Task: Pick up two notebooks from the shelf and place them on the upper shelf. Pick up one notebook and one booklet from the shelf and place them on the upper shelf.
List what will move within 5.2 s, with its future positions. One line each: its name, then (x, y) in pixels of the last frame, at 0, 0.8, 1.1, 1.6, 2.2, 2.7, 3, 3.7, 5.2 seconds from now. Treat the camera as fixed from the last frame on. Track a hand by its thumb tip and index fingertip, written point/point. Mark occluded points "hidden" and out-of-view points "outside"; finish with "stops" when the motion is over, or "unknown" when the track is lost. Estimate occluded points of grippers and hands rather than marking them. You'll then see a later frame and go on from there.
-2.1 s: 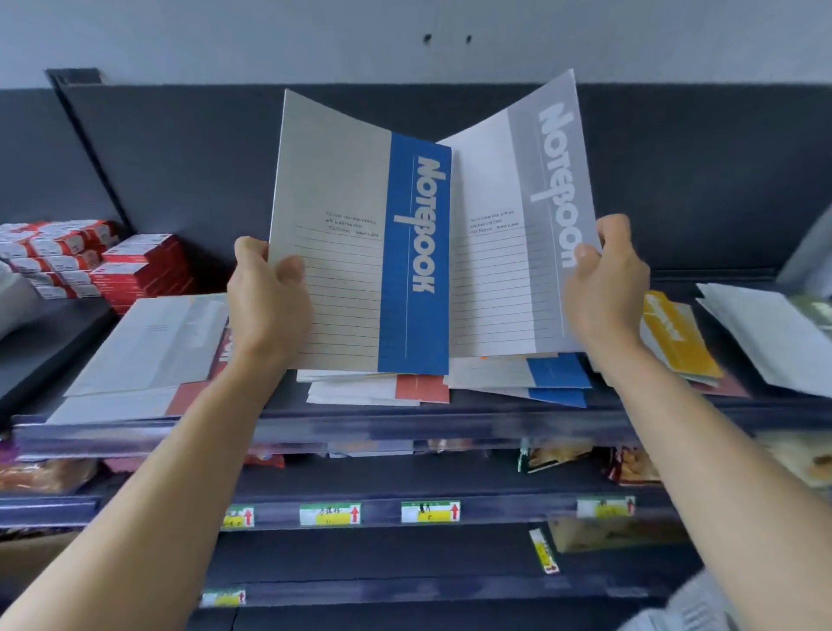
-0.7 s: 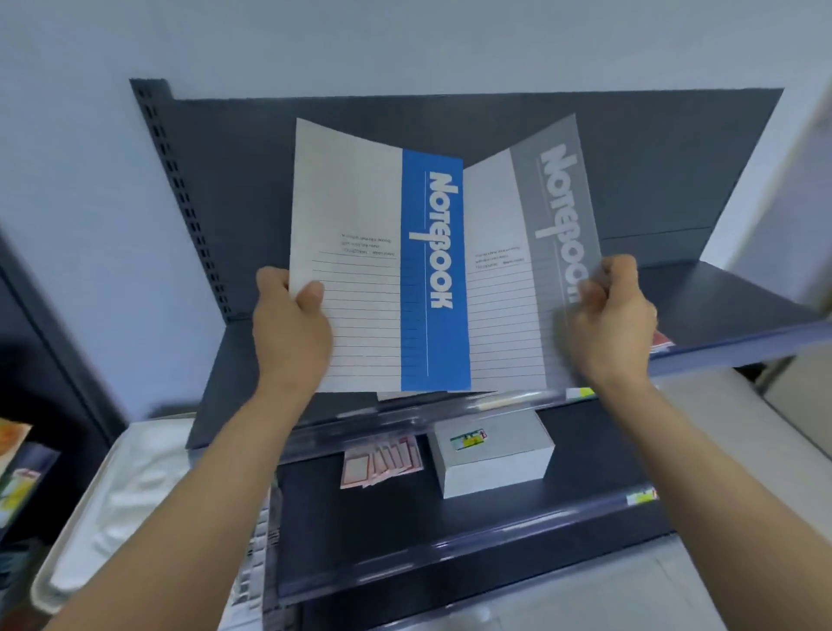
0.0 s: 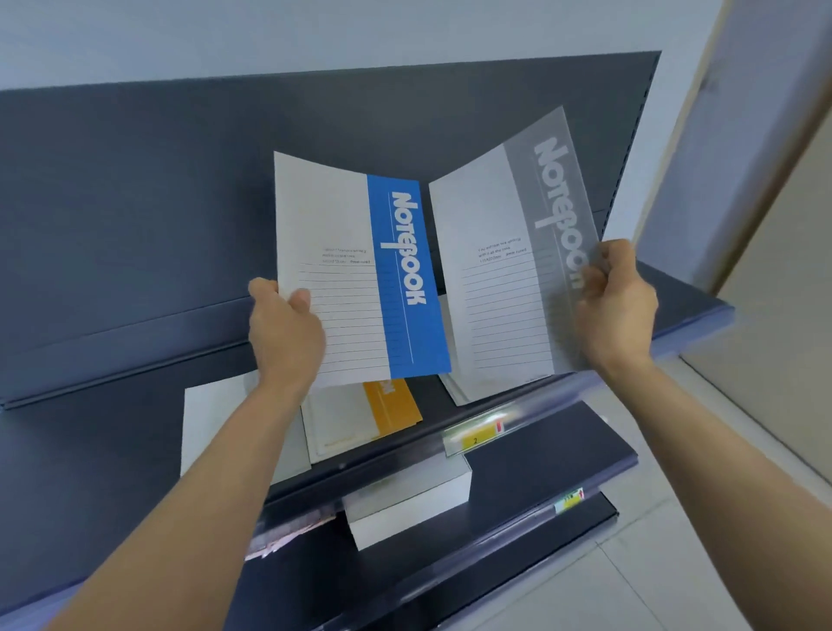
large blue-striped notebook: (360, 276) (479, 332) (487, 349) hidden hidden hidden hidden hidden hidden
large grey-striped notebook: (514, 254) (580, 216) (541, 248) (486, 334) hidden hidden hidden hidden hidden
left hand: (293, 291)/(284, 290) (437, 342)/(424, 345) (462, 343)/(441, 346) (431, 314)/(417, 307) outside unknown
right hand: (598, 274)/(595, 260) (629, 221)/(625, 209) (590, 240)/(582, 232) (530, 314)/(528, 307) (101, 297)/(79, 226) unknown

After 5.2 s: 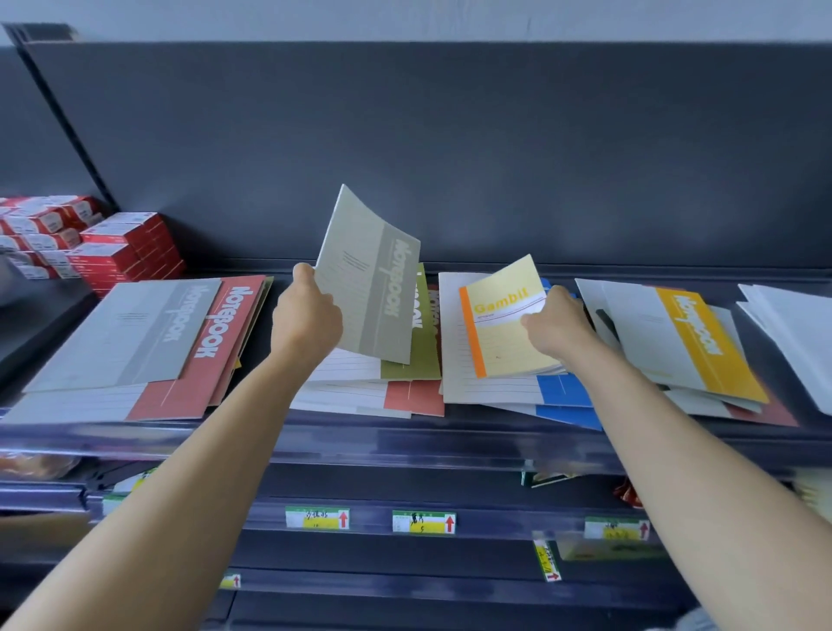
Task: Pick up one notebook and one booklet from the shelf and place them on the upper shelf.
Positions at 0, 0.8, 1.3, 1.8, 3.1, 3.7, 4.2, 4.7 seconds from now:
small grey notebook: (368, 280) (479, 264) outside hidden hidden hidden hidden hidden
yellow Gambit booklet: (507, 319) (640, 283) outside hidden hidden hidden hidden hidden
left hand: (316, 295)/(317, 287) (413, 310)/(421, 285) (708, 360)/(735, 344) unknown
right hand: (535, 318)/(546, 303) (691, 279)/(688, 239) outside unknown

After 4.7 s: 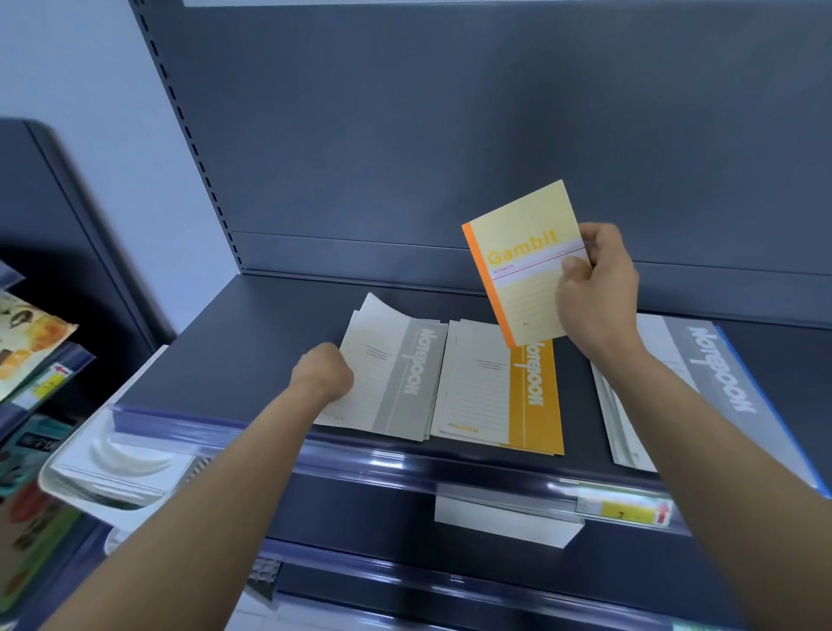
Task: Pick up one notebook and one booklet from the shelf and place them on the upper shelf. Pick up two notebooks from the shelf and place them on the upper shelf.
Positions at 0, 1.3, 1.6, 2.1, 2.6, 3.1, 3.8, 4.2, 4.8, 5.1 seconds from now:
yellow Gambit booklet: (526, 263) (292, 329) (274, 365) (272, 378) stops
left hand: (335, 373)/(337, 374) (152, 321)/(162, 305) (112, 322)/(122, 304) outside unknown
right hand: (577, 256)/(569, 236) (319, 319)/(316, 307) (312, 353)/(304, 354) outside outside unknown

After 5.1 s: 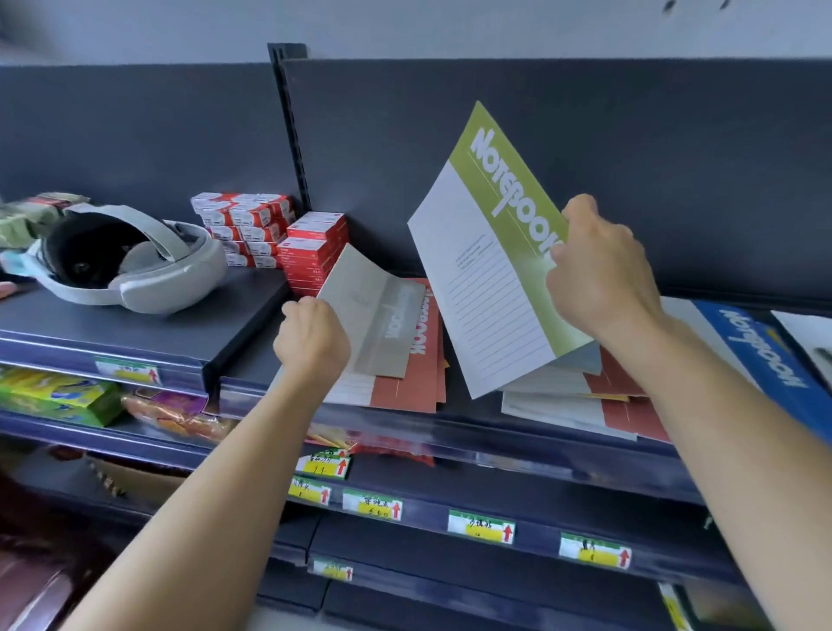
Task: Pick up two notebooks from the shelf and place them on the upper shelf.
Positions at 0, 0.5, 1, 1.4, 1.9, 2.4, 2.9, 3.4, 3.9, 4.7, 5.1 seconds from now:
large green-striped notebook: (501, 258) (783, 317) hidden hidden hidden hidden hidden hidden hidden hidden hidden
small grey notebook: (368, 316) (567, 269) outside hidden hidden hidden hidden hidden hidden hidden hidden
left hand: (325, 335)/(304, 312) (487, 289)/(496, 279) outside unknown
right hand: (573, 250)/(569, 231) outside unknown

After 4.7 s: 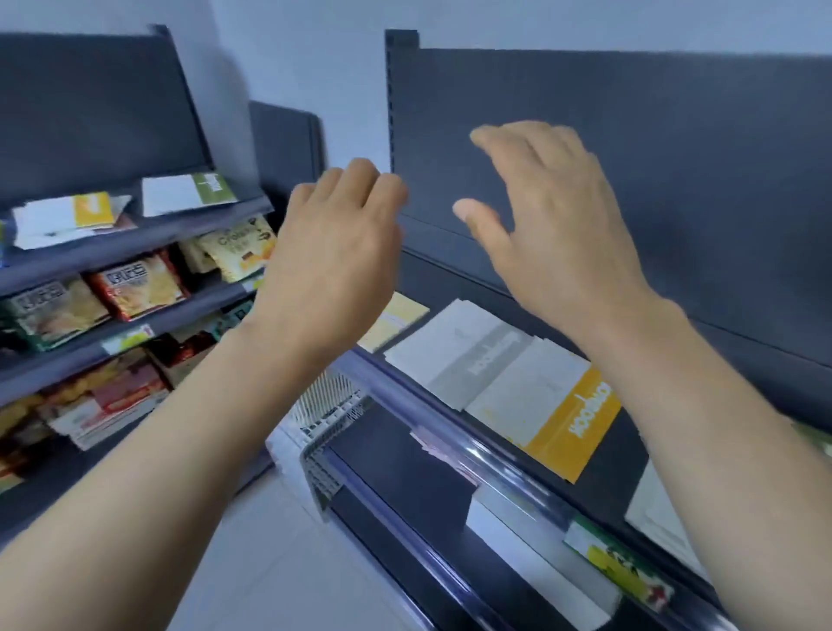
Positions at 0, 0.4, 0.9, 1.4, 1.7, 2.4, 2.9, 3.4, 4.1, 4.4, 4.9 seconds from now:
large blue-striped notebook: outside outside outside outside outside outside outside outside outside (47, 151) (206, 178)
small yellow-striped notebook: (68, 213) (68, 213) (68, 213) (68, 213) (68, 213) (68, 213) (61, 218) (59, 205) (106, 125) (154, 148) (293, 190)
left hand: (378, 227)/(380, 210) (28, 162)/(40, 154) outside outside outside outside outside outside outside outside (137, 176)/(132, 189)
right hand: (465, 198)/(480, 136) (112, 106)/(132, 66) outside outside outside outside/(11, 167) (26, 216)/(61, 205) (68, 194)/(74, 182) (107, 122)/(110, 119) (144, 153)/(148, 150) (289, 205)/(303, 203)

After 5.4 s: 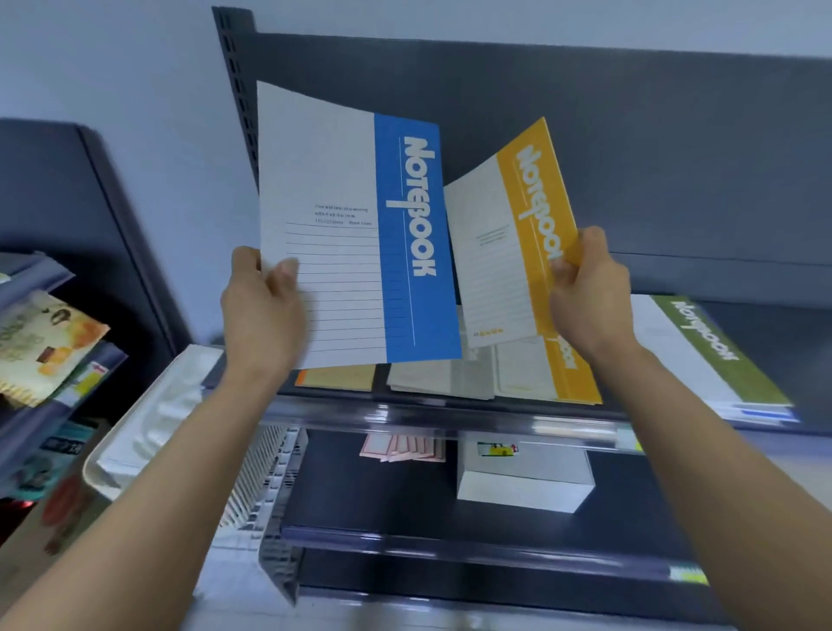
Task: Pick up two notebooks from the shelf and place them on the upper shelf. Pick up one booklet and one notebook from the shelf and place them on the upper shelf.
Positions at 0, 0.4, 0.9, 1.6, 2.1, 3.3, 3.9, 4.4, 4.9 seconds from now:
large blue-striped notebook: (359, 230) (375, 235) (407, 243) (546, 256) (684, 343) hidden hidden hidden hidden
small yellow-striped notebook: (511, 237) (512, 247) (547, 339) (551, 366) (551, 366) hidden hidden hidden hidden
left hand: (280, 256)/(272, 270) (304, 262)/(295, 274) (339, 259)/(332, 269) (490, 263)/(484, 276) (648, 326)/(613, 324) outside unknown
right hand: (565, 254)/(568, 250) (561, 258)/(564, 254) (587, 337)/(594, 333) (656, 289)/(663, 286) (811, 237)/(805, 230) (168, 236)/(157, 205) outside unknown

